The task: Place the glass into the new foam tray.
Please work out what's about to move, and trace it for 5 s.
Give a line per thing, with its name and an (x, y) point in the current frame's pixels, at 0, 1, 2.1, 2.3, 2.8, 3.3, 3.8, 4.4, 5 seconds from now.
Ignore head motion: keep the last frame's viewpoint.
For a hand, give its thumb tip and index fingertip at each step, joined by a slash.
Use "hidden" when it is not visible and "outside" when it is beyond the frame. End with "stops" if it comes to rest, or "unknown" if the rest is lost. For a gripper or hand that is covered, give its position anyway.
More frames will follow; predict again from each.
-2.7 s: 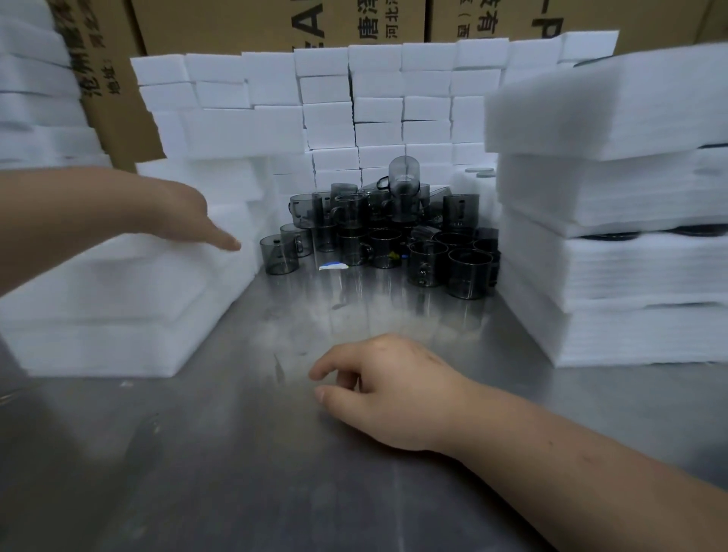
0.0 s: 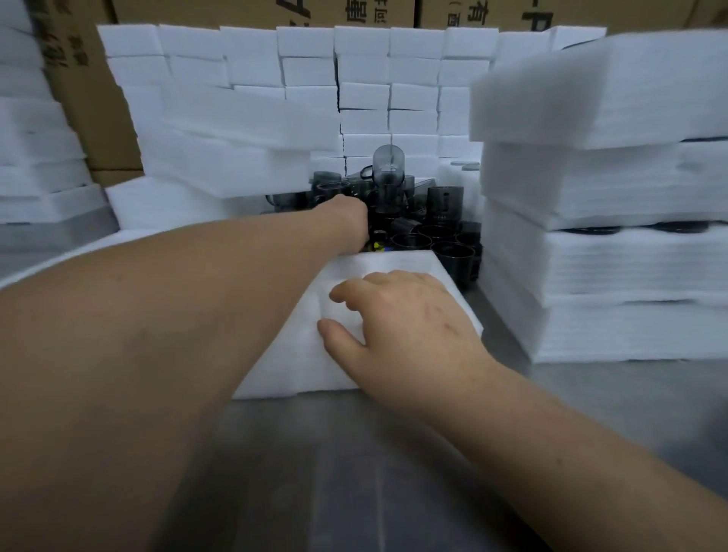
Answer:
white foam tray with cup slots: (353, 322) (313, 349) stops
smoky gray glass mug: (357, 228) (229, 306) (268, 310) (280, 309) (265, 307) (232, 308) (225, 311) (286, 267) (243, 270)
left hand: (362, 228)/(353, 225) (295, 252)/(276, 226) (282, 251)/(302, 217) (288, 257)/(310, 218) (357, 330)/(320, 260) (357, 313)/(344, 221) (358, 319)/(355, 258) (313, 266)/(304, 180) (330, 286)/(306, 192)
right hand: (310, 308)/(322, 290) (320, 289)/(333, 201) (382, 232)/(365, 197) (380, 238)/(365, 196) (381, 242)/(376, 189) (374, 239)/(342, 180) (349, 258)/(347, 239) (382, 211)/(337, 197) (387, 216)/(350, 235)

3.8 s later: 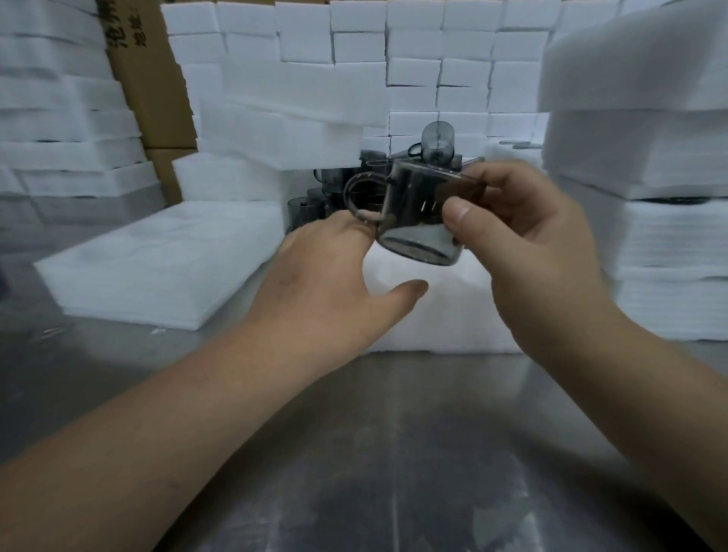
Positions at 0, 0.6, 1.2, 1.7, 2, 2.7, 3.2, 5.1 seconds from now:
smoky gray glass mug: (423, 213) (442, 191) (408, 191) (290, 163) (330, 196) (338, 227) (342, 242) (352, 236)
left hand: (436, 278)/(430, 222) (413, 217)/(388, 142) (428, 236)/(402, 148) (321, 187)/(276, 102) (344, 224)/(342, 172) (346, 244)/(353, 198) (375, 217)/(362, 220) (387, 216)/(369, 219)
right hand: (447, 210)/(441, 194) (472, 169)/(423, 157) (472, 177)/(434, 195) (398, 269)/(391, 232) (397, 272)/(390, 236) (393, 273)/(386, 244) (389, 274)/(384, 245) (369, 304)/(370, 274)

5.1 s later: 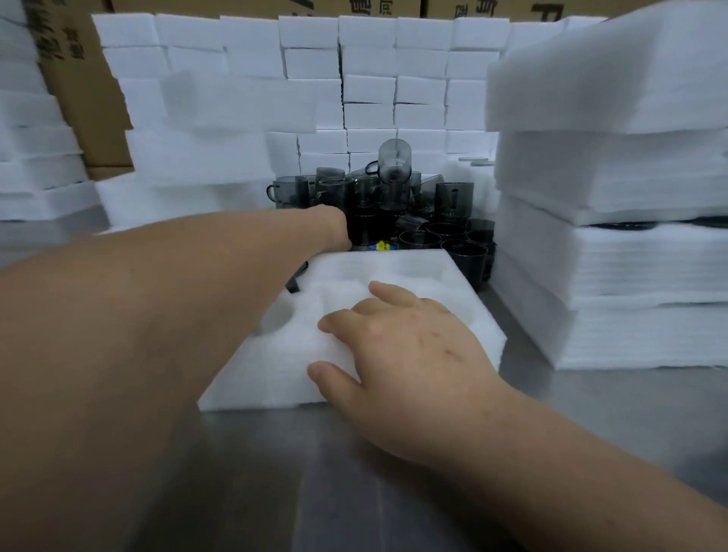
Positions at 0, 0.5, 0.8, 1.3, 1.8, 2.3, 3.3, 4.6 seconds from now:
smoky gray glass mug: hidden (346, 196) (345, 161) (288, 267) (302, 249) (302, 258) (274, 272) (297, 261)
left hand: (341, 238)/(323, 241) (338, 184)/(328, 202) (330, 134)/(324, 156) (292, 252)/(283, 235) (295, 290)/(293, 203) (296, 254)/(282, 216) (331, 306)/(275, 197) (335, 298)/(288, 197)
right hand: (299, 351)/(308, 311) (295, 350)/(305, 306) (309, 307)/(329, 249) (297, 325)/(315, 200) (309, 304)/(355, 176) (310, 316)/(346, 188) (300, 296)/(332, 209) (323, 278)/(378, 180)

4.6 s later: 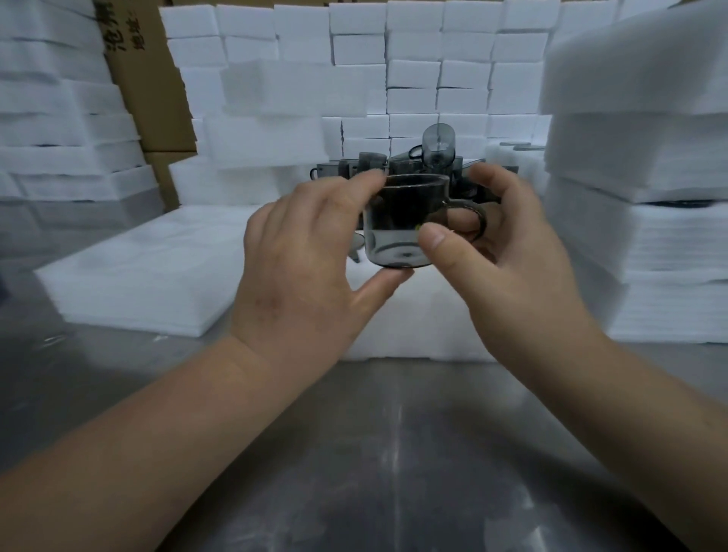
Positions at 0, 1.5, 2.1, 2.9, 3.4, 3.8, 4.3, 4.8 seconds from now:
smoky gray glass mug: (406, 221) (406, 216) (405, 224) (408, 234) (410, 240) stops
left hand: (414, 261)/(371, 174) (408, 220)/(395, 207) (403, 228)/(391, 210) (444, 239)/(433, 238) (383, 193)/(388, 197) (364, 219)/(361, 192) (360, 185)/(358, 186) (380, 142)/(367, 171)
right hand: (422, 237)/(458, 157) (494, 187)/(491, 173) (480, 199)/(483, 185) (466, 208)/(458, 196) (395, 275)/(391, 250) (381, 289)/(383, 268) (381, 290)/(383, 268) (422, 232)/(467, 157)

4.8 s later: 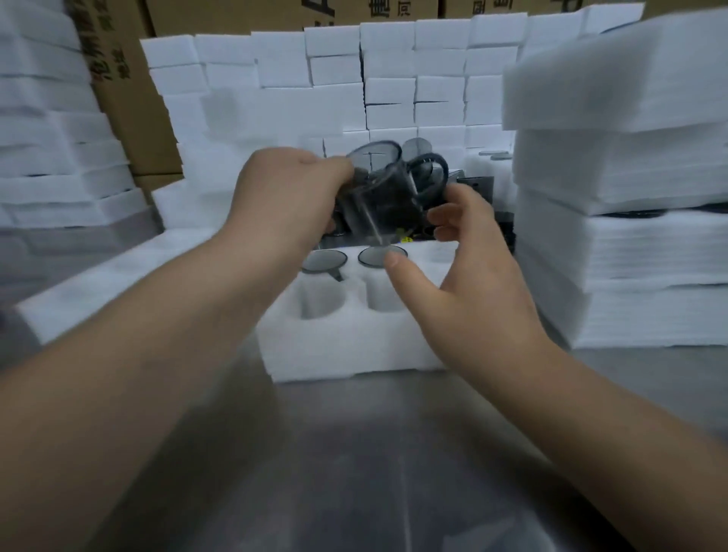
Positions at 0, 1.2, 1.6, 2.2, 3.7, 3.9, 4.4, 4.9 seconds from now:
smoky gray glass mug: (379, 193) (348, 254) (334, 256) (317, 237) (309, 165) (405, 197) (448, 234) (443, 239)
left hand: (342, 168)/(333, 195) (375, 275)/(351, 177) (332, 223)/(364, 220) (376, 271)/(338, 167) (331, 152)/(282, 108) (426, 198)/(419, 157) (464, 236)/(447, 207) (455, 243)/(430, 224)
right hand: (380, 255)/(424, 179) (427, 226)/(416, 193) (430, 249)/(404, 188) (419, 245)/(436, 143) (326, 330)/(333, 280) (313, 366)/(312, 290) (314, 362)/(317, 303) (314, 362)/(317, 303)

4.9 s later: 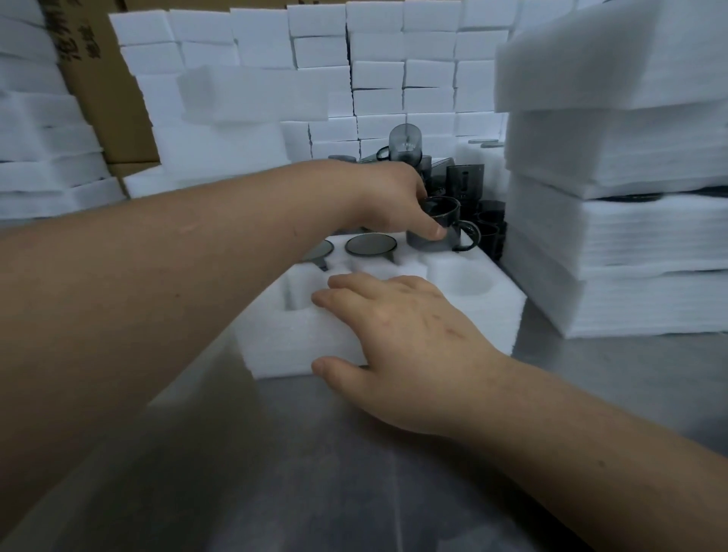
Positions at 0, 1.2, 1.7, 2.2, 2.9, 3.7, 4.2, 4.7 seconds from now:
smoky gray glass mug: (435, 224) (445, 236) (435, 240) stops
smoky gray glass mug: hidden (274, 212) (293, 216) (302, 217) (317, 200) (300, 247) (300, 239) (266, 223)
left hand: (446, 230)/(419, 212) (471, 242)/(445, 221) unknown
right hand: (297, 357)/(301, 294) (299, 356)/(302, 299) (300, 356)/(299, 291) (300, 355)/(298, 287) (351, 252)/(372, 216) (337, 280)/(348, 200) (332, 283)/(352, 205) (329, 297)/(334, 228)

